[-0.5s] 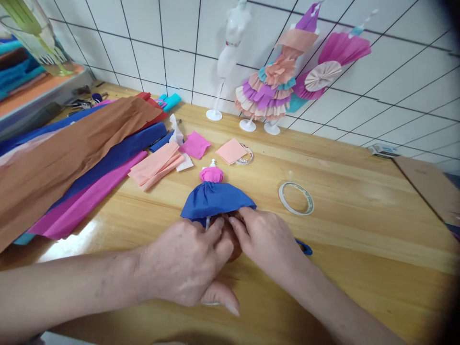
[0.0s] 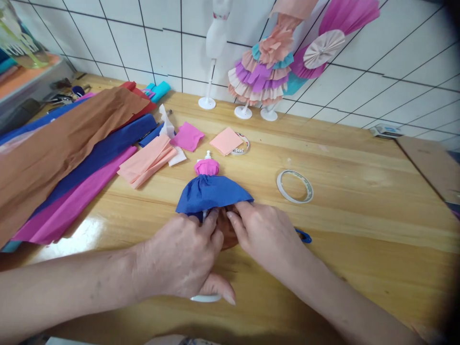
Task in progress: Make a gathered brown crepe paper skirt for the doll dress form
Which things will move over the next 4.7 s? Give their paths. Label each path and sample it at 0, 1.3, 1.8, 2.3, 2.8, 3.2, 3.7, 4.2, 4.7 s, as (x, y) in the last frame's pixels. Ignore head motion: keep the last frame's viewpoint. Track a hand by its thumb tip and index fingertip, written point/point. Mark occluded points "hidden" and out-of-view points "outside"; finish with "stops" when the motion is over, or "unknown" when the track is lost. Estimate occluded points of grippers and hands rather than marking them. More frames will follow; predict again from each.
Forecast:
white doll dress form with pink top and blue skirt: (208, 196) (207, 192) (207, 191) (207, 195) (207, 194) (207, 193) (208, 194) (210, 189) (211, 186)
gathered brown crepe paper skirt: (226, 230) (220, 229) (216, 229) (216, 231) (218, 229) (218, 229) (221, 226) (222, 224) (223, 221)
left hand: (246, 309)/(209, 240) (205, 267)/(204, 272) (204, 264)/(202, 268) (193, 251)/(189, 254) (192, 241)/(194, 241) (193, 241)/(195, 241) (211, 245)/(202, 252) (212, 239)/(207, 244) (210, 245)/(208, 250)
right hand: (233, 210)/(237, 218) (226, 216)/(225, 215) (228, 210)/(228, 215) (227, 210)/(228, 214) (228, 212)/(228, 214) (229, 213)/(229, 215) (231, 221)/(228, 222) (235, 219)/(227, 214) (232, 205)/(228, 209)

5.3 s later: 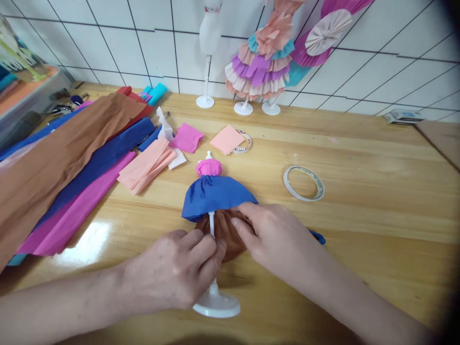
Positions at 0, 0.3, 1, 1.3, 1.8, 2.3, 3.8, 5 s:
left hand: (212, 260)/(217, 253) (224, 273)/(212, 251) (222, 275)/(233, 260) (225, 278)/(235, 265) (224, 280)/(235, 266) (217, 277)/(232, 267) (211, 238)/(222, 226) (208, 234)/(221, 221)
right hand: (241, 217)/(238, 226) (242, 213)/(243, 224) (247, 219)/(242, 225) (249, 211)/(248, 216) (235, 213)/(236, 229) (230, 208)/(230, 219) (235, 211)/(234, 224) (239, 209)/(232, 217)

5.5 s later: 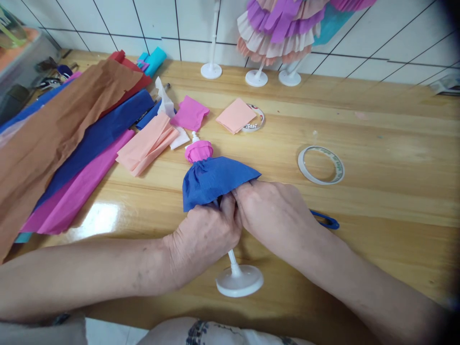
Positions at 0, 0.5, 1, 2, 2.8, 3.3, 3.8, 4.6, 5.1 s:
white doll dress form with pink top and blue skirt: (211, 181) (210, 181) (211, 182) (211, 181) (212, 181) (213, 176) (221, 177) (211, 184) (213, 181)
gathered brown crepe paper skirt: hidden hidden hidden (252, 201) (249, 200) (247, 209) (235, 217) (234, 222) (237, 208)
left hand: (212, 217)/(226, 205) (213, 218)/(225, 206) (212, 217)/(226, 205) (220, 215)/(229, 203) (214, 239)/(236, 235) (239, 242)/(255, 202) (237, 218)/(242, 202) (222, 224)/(233, 215) (221, 202)/(231, 193)
right hand: (244, 194)/(238, 191) (248, 197)/(241, 194) (248, 194)/(241, 194) (254, 202)/(250, 186) (273, 192)/(257, 182) (265, 236)/(263, 186) (275, 287)/(245, 229) (245, 172)/(239, 165) (245, 172)/(238, 173)

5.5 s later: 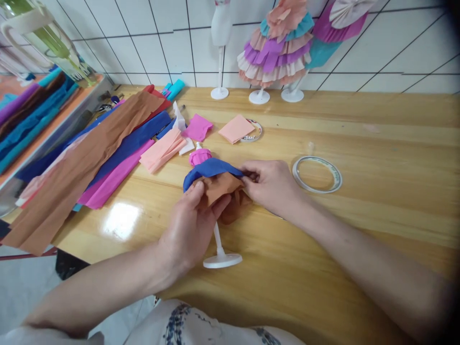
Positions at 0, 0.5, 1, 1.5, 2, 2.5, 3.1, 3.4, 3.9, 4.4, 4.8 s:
white doll dress form with pink top and blue skirt: (208, 172) (207, 171) (211, 172) (212, 169) (211, 167) (215, 162) (214, 162) (215, 161) (217, 157) (209, 161) (202, 168)
gathered brown crepe paper skirt: (224, 192) (229, 194) (229, 193) (234, 189) (231, 187) (234, 183) (230, 184) (233, 181) (233, 179) (226, 181) (222, 185)
left hand: (204, 180)/(214, 175) (207, 176)/(228, 177) (215, 174)/(233, 178) (216, 176)/(239, 172) (211, 167)/(238, 167) (213, 161)/(235, 161) (208, 157)/(232, 155) (206, 159)/(229, 153) (205, 155)/(225, 153) (204, 164)/(222, 157) (213, 177)/(225, 174)
right hand: (243, 178)/(232, 180) (242, 180)/(232, 182) (246, 177)/(231, 176) (250, 167)/(230, 165) (244, 168)/(224, 165) (237, 169)/(226, 173) (241, 166)/(219, 158) (242, 156)/(223, 149) (246, 148)/(225, 153) (234, 168)/(225, 174) (226, 174)/(210, 174)

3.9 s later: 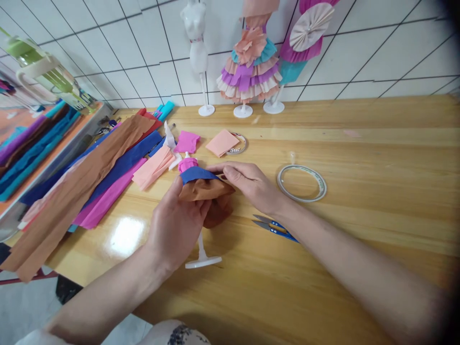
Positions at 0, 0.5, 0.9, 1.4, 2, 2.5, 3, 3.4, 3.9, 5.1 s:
white doll dress form with pink top and blue skirt: (195, 176) (186, 180) (182, 187) (178, 186) (182, 180) (190, 180) (195, 180) (194, 178) (192, 178) (187, 184)
gathered brown crepe paper skirt: (211, 196) (203, 199) (200, 202) (197, 198) (200, 199) (207, 199) (214, 195) (215, 195) (215, 193) (209, 197)
left hand: (183, 176)/(201, 172) (183, 183)/(198, 177) (194, 194)/(201, 192) (185, 190)/(191, 181) (180, 179)/(186, 178) (180, 178)/(192, 177) (188, 177)/(205, 175) (189, 177)/(207, 175) (194, 179)/(203, 179) (171, 222)/(182, 215)
right hand: (220, 166)/(204, 170) (209, 186)/(202, 192) (202, 192)/(189, 192) (198, 192)/(179, 183) (203, 180)/(186, 168) (206, 171)/(191, 168) unknown

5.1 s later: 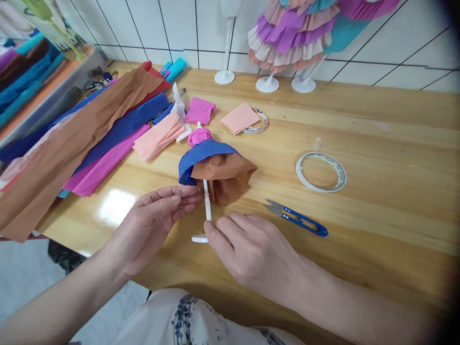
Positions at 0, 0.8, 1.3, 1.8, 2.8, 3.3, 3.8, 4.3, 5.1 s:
white doll dress form with pink top and blue skirt: (203, 155) (203, 154) (204, 154) (203, 152) (201, 158) (210, 147) (211, 146) (211, 147) (210, 152)
gathered brown crepe paper skirt: (229, 173) (233, 173) (230, 175) (232, 170) (224, 177) (232, 175) (232, 175) (236, 177) (247, 181)
left hand: (183, 197)/(195, 190) (204, 176)/(192, 192) (201, 184)/(190, 198) (194, 166)/(190, 195) (187, 194)/(181, 196) (209, 163)/(217, 161) (209, 169)/(221, 161) (224, 178)/(227, 180) (240, 180)/(242, 174)
right hand: (219, 233)/(210, 230) (225, 229)/(218, 228) (222, 231)/(230, 240) (235, 228)/(239, 237) (243, 189)/(260, 173) (262, 166)/(250, 154) (260, 172)/(246, 157) (254, 178)/(242, 167) (262, 179)/(248, 171)

